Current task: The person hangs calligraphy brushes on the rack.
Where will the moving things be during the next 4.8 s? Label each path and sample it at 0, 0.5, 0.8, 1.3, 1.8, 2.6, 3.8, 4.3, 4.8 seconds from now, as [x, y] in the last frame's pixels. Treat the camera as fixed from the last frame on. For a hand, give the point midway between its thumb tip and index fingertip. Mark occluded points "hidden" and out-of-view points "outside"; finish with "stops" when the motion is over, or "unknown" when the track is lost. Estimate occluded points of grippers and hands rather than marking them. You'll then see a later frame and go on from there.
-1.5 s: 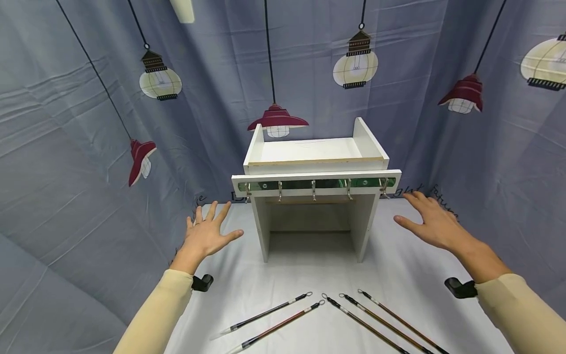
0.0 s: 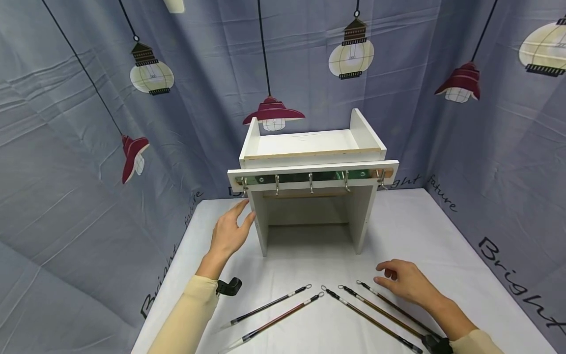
brown calligraphy brush: [409, 317] [409, 317] [409, 317] [405, 314] [406, 300] [404, 267] [398, 248] stops
right hand: [383, 276] [379, 294] [377, 294] [377, 294] [382, 277] [387, 241] [392, 211] [397, 207] [398, 205]

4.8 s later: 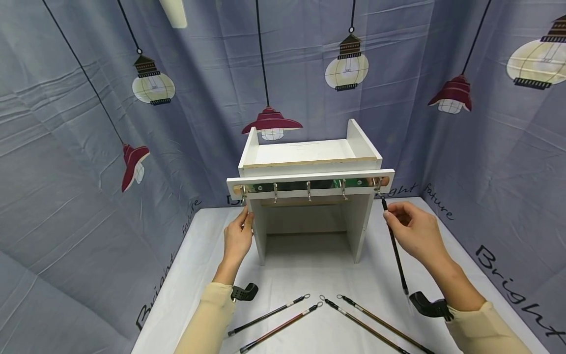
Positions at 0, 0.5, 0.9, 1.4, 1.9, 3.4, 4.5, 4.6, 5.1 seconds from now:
brown calligraphy brush: [397, 254] [391, 250] [379, 236] [373, 227] stops
brown calligraphy brush with black ends: [391, 329] [391, 329] [391, 329] [391, 329] [391, 329] [391, 329] [386, 324] [386, 320] [385, 299]
right hand: [394, 212] [391, 211] [386, 210] [384, 209] [392, 222] [368, 293] [362, 304] [362, 299] [365, 277]

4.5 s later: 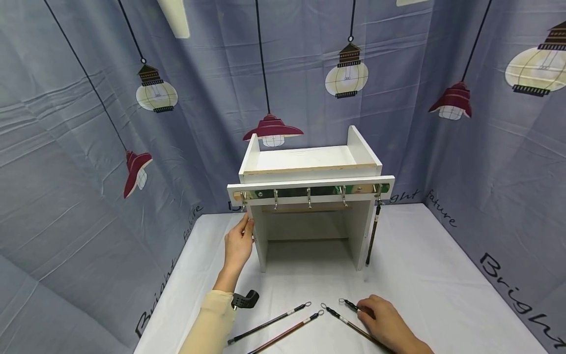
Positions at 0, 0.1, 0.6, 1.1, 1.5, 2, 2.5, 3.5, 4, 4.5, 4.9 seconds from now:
brown calligraphy brush with black ends: [387, 333] [387, 329] [386, 308] [388, 299] [383, 289] [376, 280] [366, 271] [358, 261] [358, 257] [356, 257] [350, 254]
right hand: [364, 313] [364, 308] [367, 284] [368, 268] [368, 258] [365, 248] [360, 240] [357, 228] [357, 224] [355, 222] [353, 223]

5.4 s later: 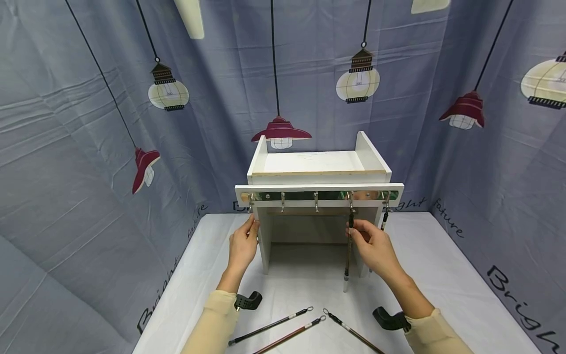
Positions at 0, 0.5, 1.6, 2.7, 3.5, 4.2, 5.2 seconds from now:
brown calligraphy brush with black ends: [348, 251] [346, 250] [341, 221] stops
olive-brown calligraphy brush: [375, 348] [375, 348] [375, 348] [375, 348] [338, 318] [367, 311] [340, 279]
right hand: [356, 227] [358, 227] [369, 283] [346, 323] [346, 322] [347, 289] [334, 247]

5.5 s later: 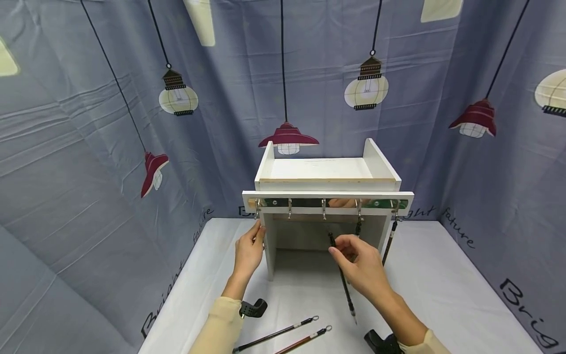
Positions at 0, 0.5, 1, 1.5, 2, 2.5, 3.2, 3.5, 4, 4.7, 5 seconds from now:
olive-brown calligraphy brush: [344, 281] [339, 271] [332, 267] [325, 264] [321, 260] [320, 256] stops
right hand: [340, 248] [338, 241] [333, 237] [331, 236] [329, 235] [329, 235] [340, 246] [355, 250] [384, 253] [409, 239] [403, 233]

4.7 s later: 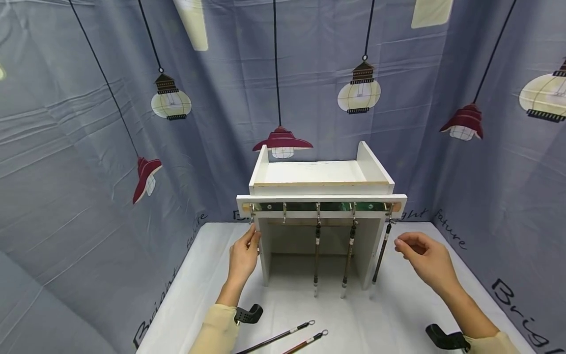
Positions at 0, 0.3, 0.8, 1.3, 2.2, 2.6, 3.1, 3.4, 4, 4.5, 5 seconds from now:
left hand: [264, 227] [264, 228] [264, 228] [264, 227] [266, 233] [270, 254] [290, 299] [293, 312] [301, 329] [303, 335] [300, 327]
right hand: [403, 240] [397, 235] [391, 232] [385, 230] stops

